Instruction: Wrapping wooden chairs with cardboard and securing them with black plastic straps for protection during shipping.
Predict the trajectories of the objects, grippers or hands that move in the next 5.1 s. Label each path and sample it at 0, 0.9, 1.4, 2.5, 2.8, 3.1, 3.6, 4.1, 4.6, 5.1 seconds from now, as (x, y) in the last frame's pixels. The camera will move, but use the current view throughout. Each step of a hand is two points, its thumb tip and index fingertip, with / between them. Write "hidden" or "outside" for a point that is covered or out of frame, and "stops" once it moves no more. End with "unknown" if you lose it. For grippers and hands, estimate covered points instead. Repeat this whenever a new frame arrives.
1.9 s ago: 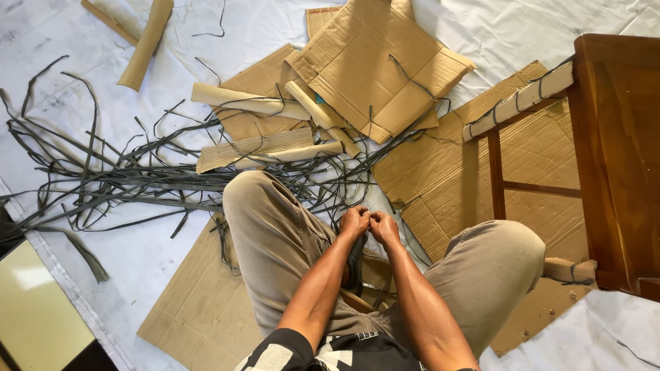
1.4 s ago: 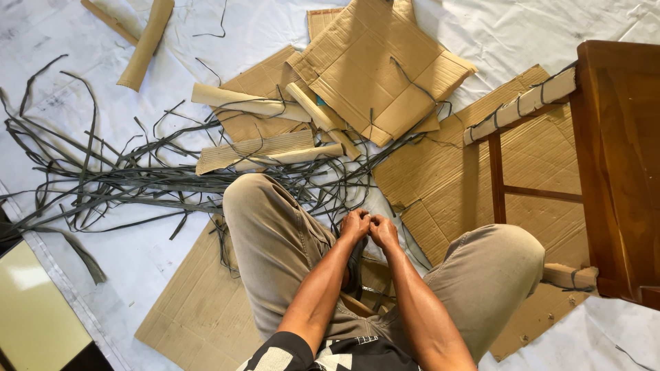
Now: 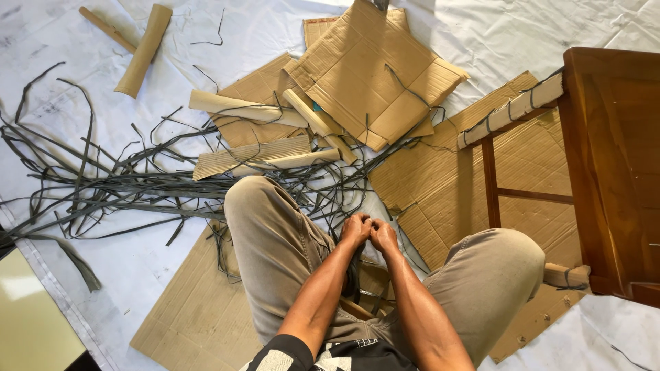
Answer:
black plastic strap: hidden hidden hidden hidden (364, 176) (365, 180) (360, 200) (365, 217) (384, 205) (406, 218)
left hand: (369, 220)/(370, 218) (368, 219)/(370, 219) (366, 218)/(369, 220) (362, 215)/(358, 209) (362, 213)/(358, 207) (362, 215)/(358, 209) (356, 212)/(356, 208) (363, 209)/(364, 211) (385, 213)/(386, 212) (400, 221)/(402, 223)
right hand: (370, 227)/(367, 224) (369, 226)/(366, 225) (368, 226)/(365, 223) (357, 166)/(361, 157) (360, 161)/(362, 155) (365, 167)/(365, 158) (364, 188)/(360, 184) (365, 221)/(365, 219) (383, 237)/(379, 234) (395, 245)/(389, 240)

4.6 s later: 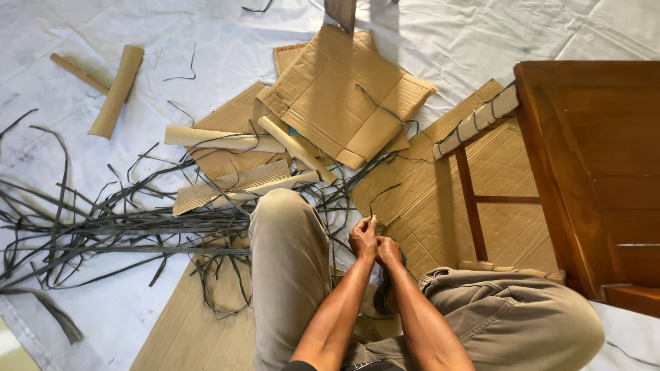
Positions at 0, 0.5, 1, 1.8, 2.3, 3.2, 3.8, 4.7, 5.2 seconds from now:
black plastic strap: (372, 211) (395, 223) (402, 230) (437, 259) (456, 271) (483, 263) (478, 264) (475, 276) (471, 277)
left hand: (374, 219)/(374, 218) (389, 226)/(392, 228) (400, 230)/(402, 232) (440, 245)/(442, 247) (453, 253)/(452, 253) (472, 252)/(471, 246) (467, 256)/(467, 254) (471, 271)/(469, 269) (475, 274)/(472, 273)
right hand: (374, 243)/(370, 240) (387, 250)/(381, 246) (392, 247)/(386, 242) (418, 276)/(426, 265) (461, 280)/(459, 285) (510, 277)/(513, 277) (488, 259)/(487, 258) (478, 280)/(473, 283) (463, 281)/(458, 279)

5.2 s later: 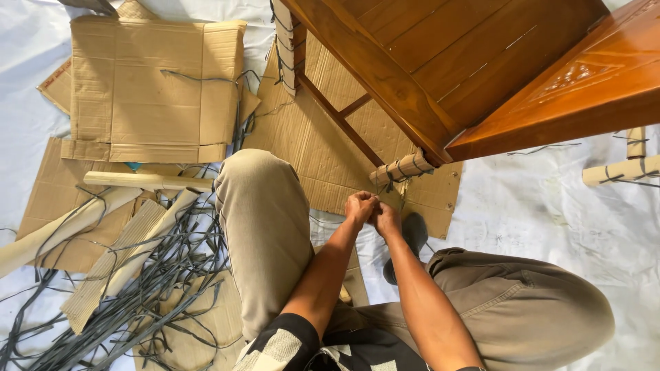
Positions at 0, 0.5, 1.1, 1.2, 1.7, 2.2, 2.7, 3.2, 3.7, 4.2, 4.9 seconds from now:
black plastic strap: (376, 203) (381, 201) (379, 193) (379, 192) (378, 187) (378, 182) (380, 184) (379, 189) (384, 183) stops
left hand: (377, 199)/(375, 199) (375, 203)/(374, 202) (375, 200)/(373, 198) (373, 198)/(371, 196) (374, 194)/(377, 188) (377, 185)/(377, 183) (376, 189)/(377, 185) (373, 197)/(374, 194) (365, 193)/(366, 191) (365, 192)/(365, 191) (372, 196)/(376, 194)
right hand: (372, 211)/(369, 211) (385, 204)/(384, 200) (380, 193)/(382, 188) (382, 193)/(381, 188) (382, 194)/(380, 190) (380, 190)/(379, 190) (379, 190)/(385, 192) (379, 196)/(384, 196) (400, 186)/(403, 191) (406, 183)/(408, 194) (381, 190)/(383, 191)

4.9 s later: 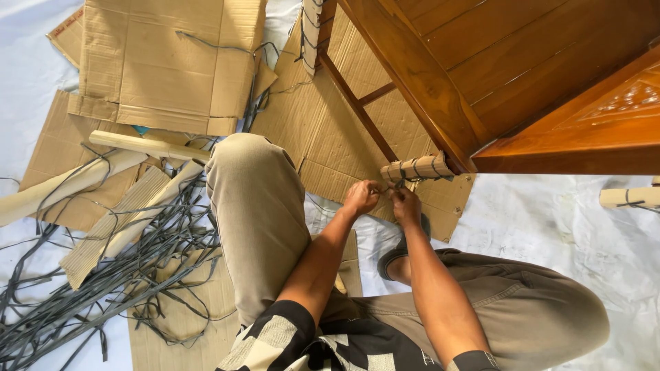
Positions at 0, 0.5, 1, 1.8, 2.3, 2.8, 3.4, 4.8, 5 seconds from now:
left hand: (377, 196)/(381, 193) (378, 181)/(379, 185) (381, 184)/(379, 183) (380, 185)/(381, 188) (377, 193)/(379, 188) (373, 190)/(378, 186) (364, 184)/(365, 182) (405, 150)/(408, 140) (421, 156)/(421, 144)
right hand: (387, 190)/(389, 191) (384, 191)/(391, 195) (384, 193)/(387, 197) (383, 191)/(386, 194) (381, 195)/(383, 194) (383, 194)/(385, 196) (392, 188)/(397, 183) (495, 173)/(510, 165) (509, 182)/(527, 173)

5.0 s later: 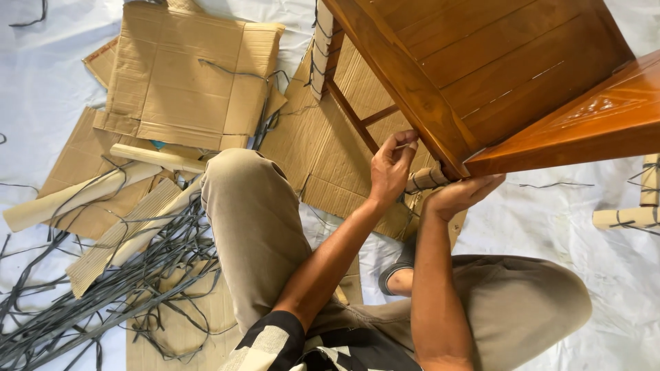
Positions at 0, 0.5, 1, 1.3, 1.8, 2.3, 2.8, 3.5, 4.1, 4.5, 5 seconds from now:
large flat cardboard sheet: (361, 144) (361, 144) (361, 144) (361, 144) (361, 144) (361, 144) (361, 144) (405, 131) (409, 159) (414, 173) (401, 166)
left hand: (415, 144)/(414, 134) (417, 148)/(417, 137) (383, 112)/(385, 100) (372, 80)/(373, 69) (353, 40)/(348, 31) outside outside (366, 9)/(368, 12) (395, 117)/(386, 91) (410, 165)/(398, 141) (428, 183)/(413, 156)
right hand: (496, 167)/(512, 160) (481, 144)/(523, 155) (471, 141)/(512, 138) (473, 144)/(513, 143) (469, 138)/(496, 145) (471, 147)/(502, 137) (481, 134)/(509, 122) (551, 123)/(566, 111) (606, 118)/(623, 117) (636, 124)/(640, 140) (552, 160)/(555, 153)

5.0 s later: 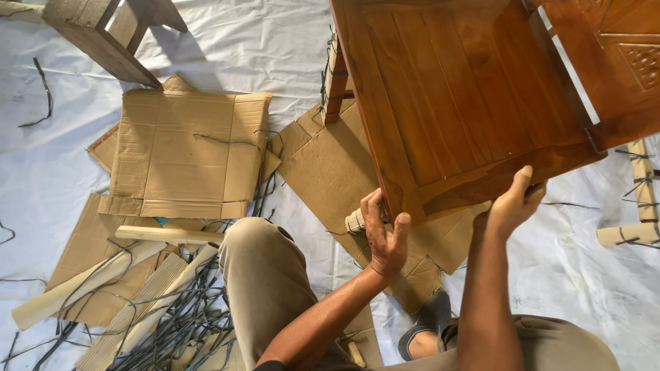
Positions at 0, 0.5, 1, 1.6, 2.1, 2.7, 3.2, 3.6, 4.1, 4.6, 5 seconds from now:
large flat cardboard sheet: (387, 196) (367, 190) (372, 188) (372, 188) (383, 187) (385, 199) (376, 222) stops
left hand: (407, 215)/(391, 189) (447, 258)/(429, 227) (386, 108)/(356, 107) (366, 58)/(360, 72) (383, 74)/(367, 85) (366, 138)/(347, 129) (354, 186)/(335, 172) (378, 214)/(366, 195) (384, 245)/(387, 237) (361, 243)/(363, 235) (285, 256)/(280, 255)
right hand: (529, 174)/(532, 165) (571, 167)/(555, 175) (501, 200)/(528, 199) (509, 205)/(530, 192) (548, 180)/(563, 167) (560, 183)/(555, 162) (558, 213)/(563, 204) (508, 203)/(533, 186) (410, 174)/(415, 161) (386, 180)/(386, 180) (243, 226)/(245, 229)

